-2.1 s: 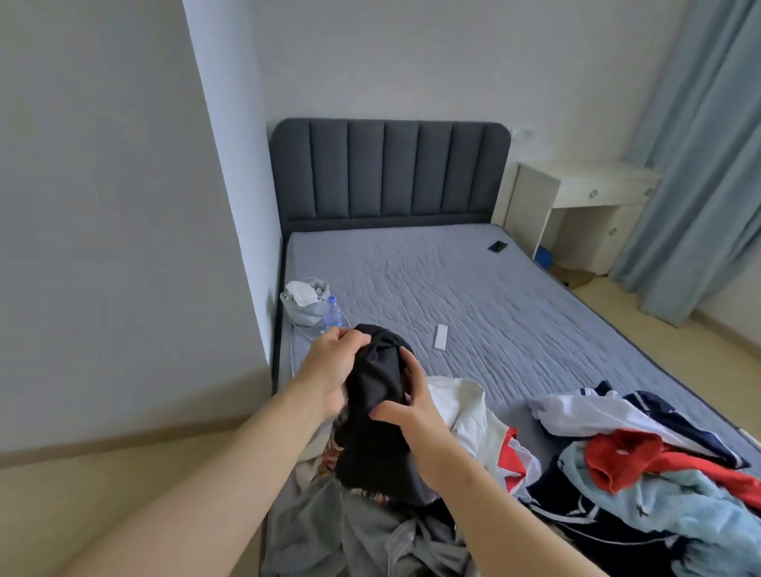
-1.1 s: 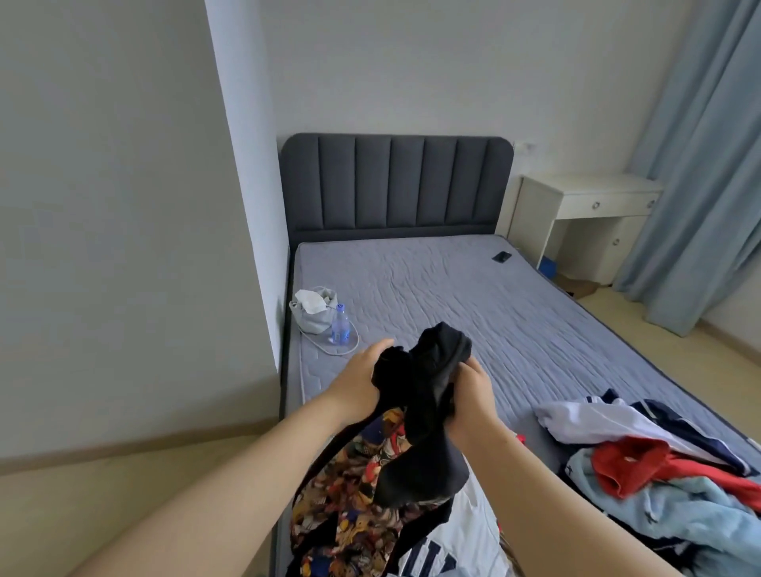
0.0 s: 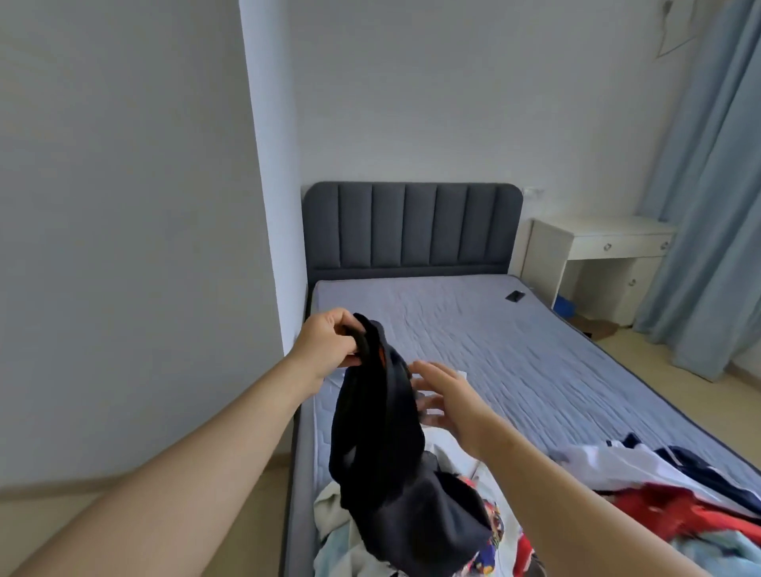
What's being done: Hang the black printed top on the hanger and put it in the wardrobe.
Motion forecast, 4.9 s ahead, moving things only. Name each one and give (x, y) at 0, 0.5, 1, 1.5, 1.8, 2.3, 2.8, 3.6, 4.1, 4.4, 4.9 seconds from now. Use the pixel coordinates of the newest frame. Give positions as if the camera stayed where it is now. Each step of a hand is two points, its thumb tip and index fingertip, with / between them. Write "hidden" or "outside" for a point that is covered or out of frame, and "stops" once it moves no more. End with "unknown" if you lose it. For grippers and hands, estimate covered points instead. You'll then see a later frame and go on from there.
black top with printed sleeve: (392, 464) (384, 458) (275, 389) outside outside hidden hidden hidden hidden hidden hidden
left hand: (348, 346)/(363, 336) (334, 340)/(354, 320) (205, 246)/(192, 238) outside unknown
right hand: (409, 367)/(402, 376) (380, 374)/(374, 371) (332, 310)/(325, 311) outside outside unknown

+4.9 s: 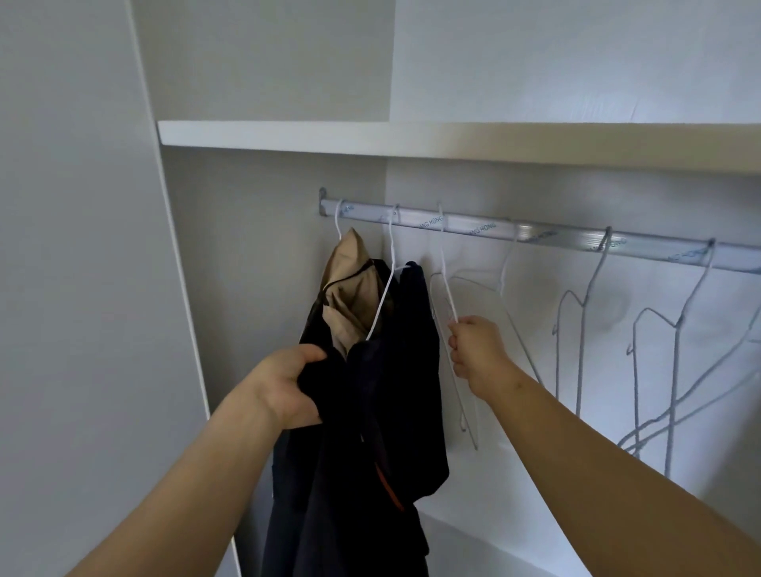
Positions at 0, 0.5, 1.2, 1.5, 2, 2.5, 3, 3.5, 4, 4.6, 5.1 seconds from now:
black top with printed sleeve: (345, 488) (294, 514) outside outside outside outside outside outside outside outside outside
white wire hanger: (453, 339) (470, 356) outside outside outside outside outside outside outside (414, 548) outside
left hand: (331, 364)/(339, 371) (316, 389)/(321, 396) (223, 524)/(209, 560) outside (180, 518)/(191, 554) (225, 535)/(232, 496) outside (371, 544)/(327, 567) outside/(356, 574) (239, 463)/(252, 480) (265, 506)/(294, 538)
right hand: (452, 327)/(451, 330) (460, 322)/(451, 318) outside outside outside outside outside outside outside outside outside

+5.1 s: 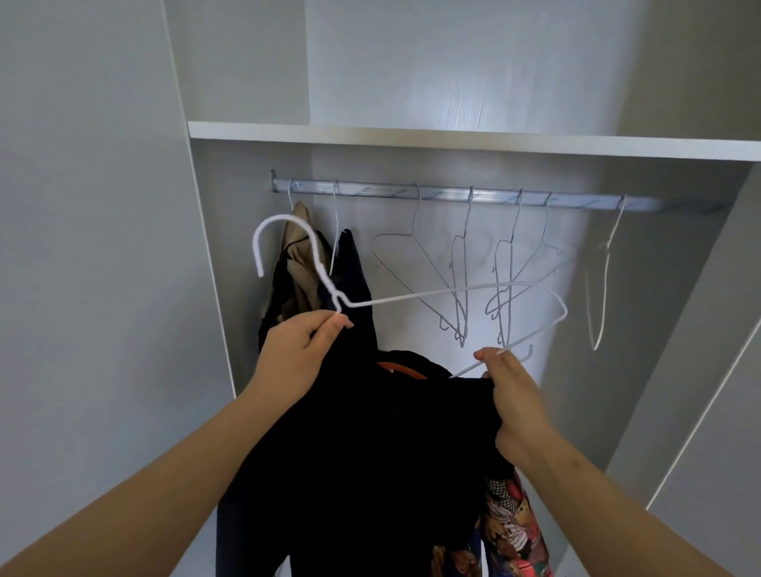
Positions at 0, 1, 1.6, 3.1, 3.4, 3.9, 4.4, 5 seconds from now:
black top with printed sleeve: (375, 464) (342, 460) (348, 485) (399, 483) (427, 499) (497, 522) (477, 444) (388, 335)
white wire hanger: (386, 343) (335, 353) (339, 393) (430, 358) (473, 391) (507, 416) (469, 341) (379, 232)
left hand: (337, 311)/(354, 320) (276, 301)/(263, 340) (354, 346)/(331, 371) (348, 341)/(344, 351) (397, 370)/(395, 372) (394, 369)/(401, 373) (384, 316)/(389, 318) (343, 240)/(347, 237)
right hand: (477, 350)/(468, 355) (510, 323)/(532, 368) (400, 327)/(452, 364) (495, 319)/(516, 371) (470, 354)/(531, 387) (511, 401)/(528, 430) (458, 345)/(462, 354) (379, 241)/(377, 240)

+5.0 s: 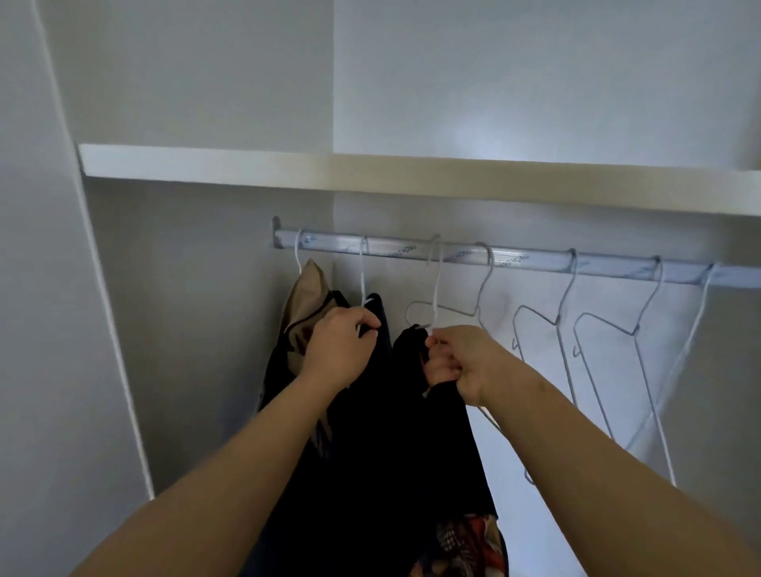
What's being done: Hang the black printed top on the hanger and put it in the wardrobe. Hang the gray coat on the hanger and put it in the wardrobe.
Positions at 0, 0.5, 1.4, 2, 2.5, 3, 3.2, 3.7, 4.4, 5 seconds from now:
black top with printed sleeve: (434, 470) (438, 437) (422, 464) (405, 470) (422, 548) (417, 569) (417, 569) hidden hidden hidden
white wire hanger: (434, 327) (435, 298) (427, 326) (414, 323) (424, 350) (424, 350) (424, 350) hidden hidden hidden
left hand: (372, 328)/(378, 323) (361, 343)/(359, 317) (355, 356)/(359, 345) (346, 354)/(354, 337) (447, 416)/(440, 390) outside unknown
right hand: (431, 336)/(431, 341) (434, 307)/(435, 304) (419, 328)/(414, 333) (402, 325)/(400, 337) (487, 432)/(482, 429) outside unknown

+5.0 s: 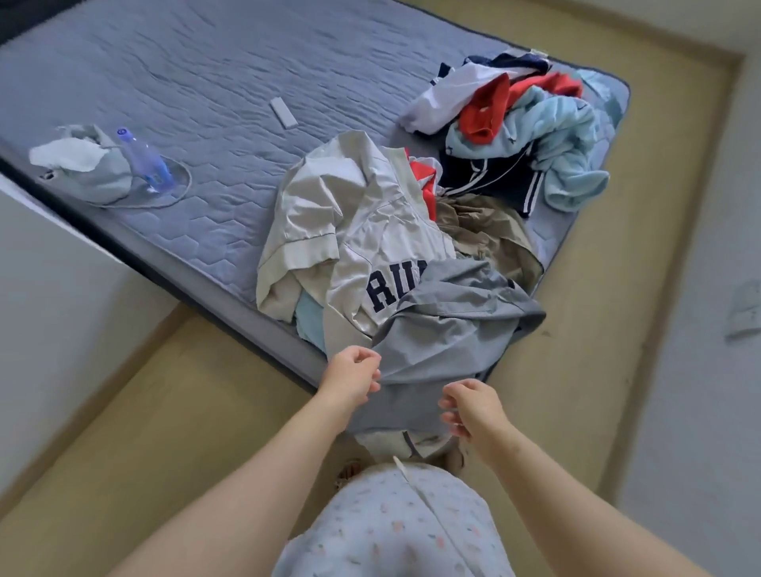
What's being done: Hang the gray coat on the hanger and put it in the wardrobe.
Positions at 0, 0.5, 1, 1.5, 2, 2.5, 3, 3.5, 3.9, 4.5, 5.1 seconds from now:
gray coat: (446, 339) (446, 339) (435, 349) (431, 341) (375, 354) (333, 357) (287, 337) (277, 344) (288, 350) (204, 384) outside
left hand: (372, 353)/(380, 358) (425, 308)/(435, 307) (439, 302)/(438, 304) (398, 258)/(408, 256) (232, 192)/(237, 186) (282, 277)/(231, 223) (114, 171)/(100, 131) (55, 345)/(75, 293) (141, 261)/(121, 262) outside unknown
right hand: (451, 397)/(450, 396) (473, 308)/(469, 313) (479, 314)/(474, 316) (458, 286)/(451, 250) (360, 296)/(346, 275) (259, 228)/(219, 226) (245, 260)/(211, 205) (197, 193)/(180, 210) (186, 240)/(171, 240) outside unknown

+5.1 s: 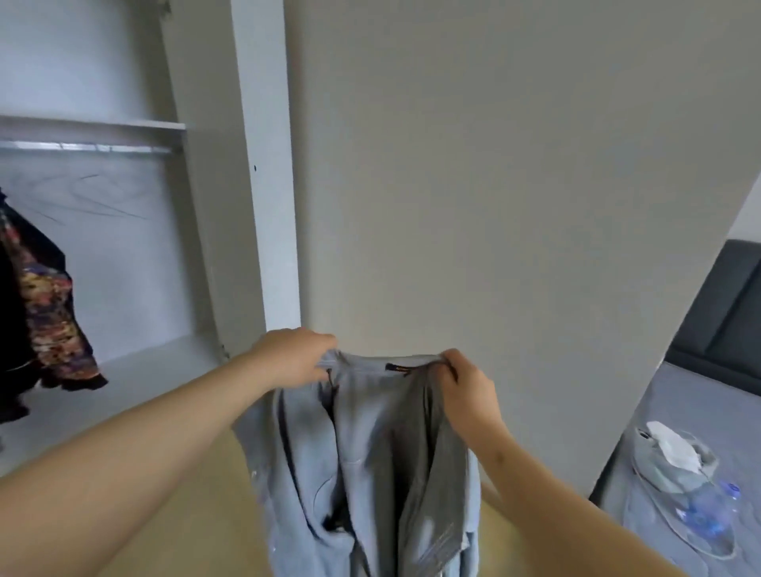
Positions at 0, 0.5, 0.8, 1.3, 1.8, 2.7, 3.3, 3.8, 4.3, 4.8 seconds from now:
gray coat: (369, 464) (179, 393) (124, 398) (134, 325) (105, 283) (23, 228) (18, 231) (24, 227) (30, 246) (45, 265)
white wire hanger: hidden hidden (32, 198) (32, 198) (32, 198) (32, 198) (26, 191) (32, 187) (49, 207) (71, 230)
left hand: (328, 363)/(323, 349) (102, 291)/(112, 286) (8, 332)/(14, 333) (57, 309)/(46, 308) (4, 247)/(16, 246) outside outside outside outside (39, 217)/(44, 216)
right hand: (440, 364)/(432, 373) (233, 301)/(247, 315) (166, 301)/(165, 300) (176, 257)/(171, 260) (127, 238)/(136, 250) (52, 204)/(49, 203) (25, 199)/(15, 196) (36, 194)/(26, 192) (61, 213)/(58, 212) (97, 237)/(94, 237)

